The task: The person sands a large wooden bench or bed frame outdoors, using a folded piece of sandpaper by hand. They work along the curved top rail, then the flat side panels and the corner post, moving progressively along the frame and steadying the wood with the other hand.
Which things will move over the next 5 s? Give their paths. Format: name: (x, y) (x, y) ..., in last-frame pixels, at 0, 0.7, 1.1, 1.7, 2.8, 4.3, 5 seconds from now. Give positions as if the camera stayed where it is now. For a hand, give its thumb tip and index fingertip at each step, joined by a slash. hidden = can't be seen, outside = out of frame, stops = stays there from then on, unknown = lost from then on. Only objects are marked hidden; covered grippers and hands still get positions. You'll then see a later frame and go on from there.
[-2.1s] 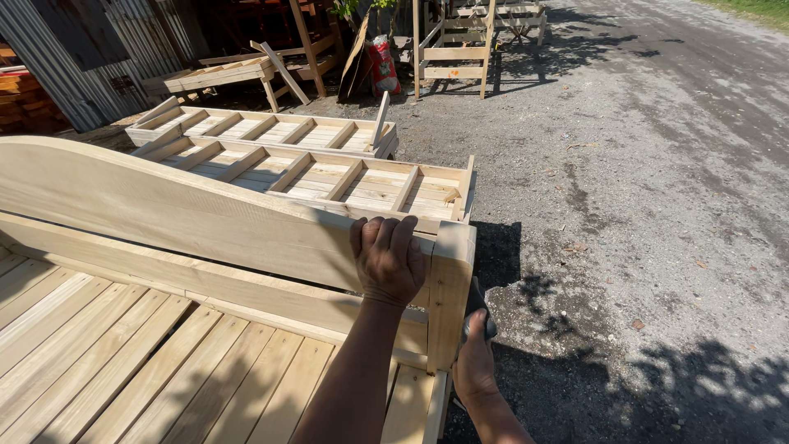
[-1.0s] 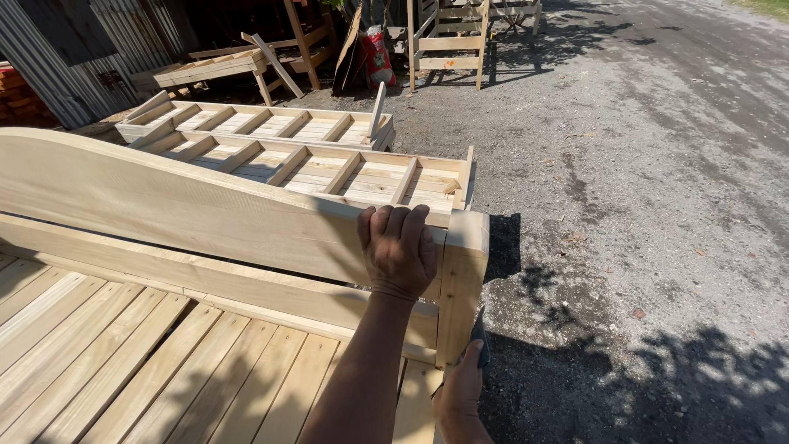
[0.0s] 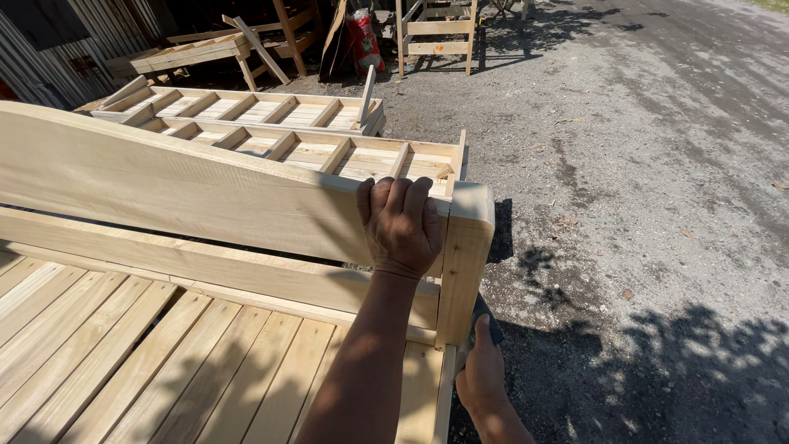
dark folded sandpaper sheet: (482, 326) (499, 241) (498, 219) (465, 329) (474, 308) (497, 170) (485, 268)
left hand: (432, 199)/(430, 183) (429, 197)/(431, 193) (401, 192)/(415, 195) (389, 189)/(412, 193) (398, 187)/(416, 191) (399, 191)/(415, 190) (405, 186)/(415, 186)
right hand: (486, 316)/(464, 316) (454, 285)/(472, 246) (451, 270)/(460, 230) (458, 348)/(435, 315) (468, 328)/(443, 301) (450, 237)/(466, 200) (440, 296)/(461, 256)

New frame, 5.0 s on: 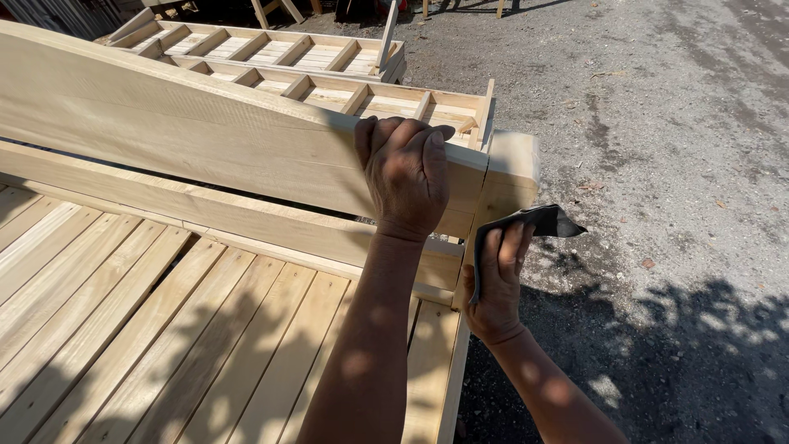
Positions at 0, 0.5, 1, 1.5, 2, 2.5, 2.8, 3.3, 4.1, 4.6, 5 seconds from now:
dark folded sandpaper sheet: (518, 229) (498, 289) (496, 284) (495, 280) (497, 255) (497, 245) (492, 139) (506, 145) (461, 143) (461, 131) (481, 122)
left hand: (437, 131)/(447, 132) (436, 132)/(448, 126) (434, 148)/(441, 121) (434, 139)/(439, 130) (425, 145)/(428, 136) (417, 146)/(420, 136) (409, 150)/(415, 142) (416, 160)/(414, 132) (416, 160)/(408, 124) (414, 158)/(388, 110) (417, 160)/(398, 116)
right hand: (464, 256)/(492, 215) (490, 281)/(499, 262) (500, 278)/(477, 275) (493, 268)/(470, 264) (499, 239)/(474, 228) (502, 210)/(466, 214) (534, 119)/(489, 137) (521, 143)/(483, 145) (481, 138)/(491, 136) (480, 159)/(448, 153) (502, 157)/(465, 140)

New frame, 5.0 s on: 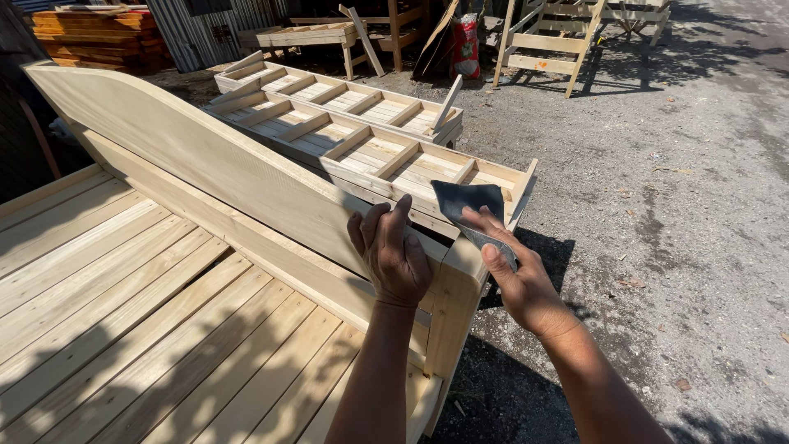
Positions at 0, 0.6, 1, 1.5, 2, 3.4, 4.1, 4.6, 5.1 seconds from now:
dark folded sandpaper sheet: (475, 216) (475, 343) (487, 314) (474, 313) (464, 318) (457, 246) (452, 302) (449, 327) (451, 338)
left hand: (415, 236)/(406, 198) (412, 231)/(408, 197) (427, 255)/(416, 217) (426, 336)/(400, 308) (428, 339)/(395, 307) (437, 341)/(375, 330) (430, 369)/(365, 345) (429, 371)/(364, 345) (425, 381)/(364, 345)
right hand: (482, 251)/(464, 226) (477, 331)/(462, 323) (500, 307)/(476, 292) (469, 277)/(446, 281) (455, 282)/(429, 285) (478, 242)/(439, 244) (453, 277)/(422, 287) (441, 305)/(417, 310) (456, 327)/(426, 323)

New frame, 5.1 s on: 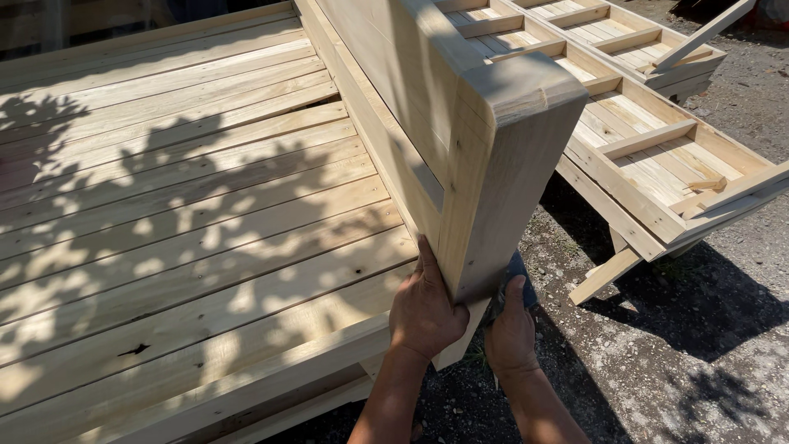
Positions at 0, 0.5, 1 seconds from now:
dark folded sandpaper sheet: (515, 284) (506, 297) (511, 286)
right hand: (527, 273)/(497, 256) (505, 296)/(487, 288) (503, 279)/(500, 257)

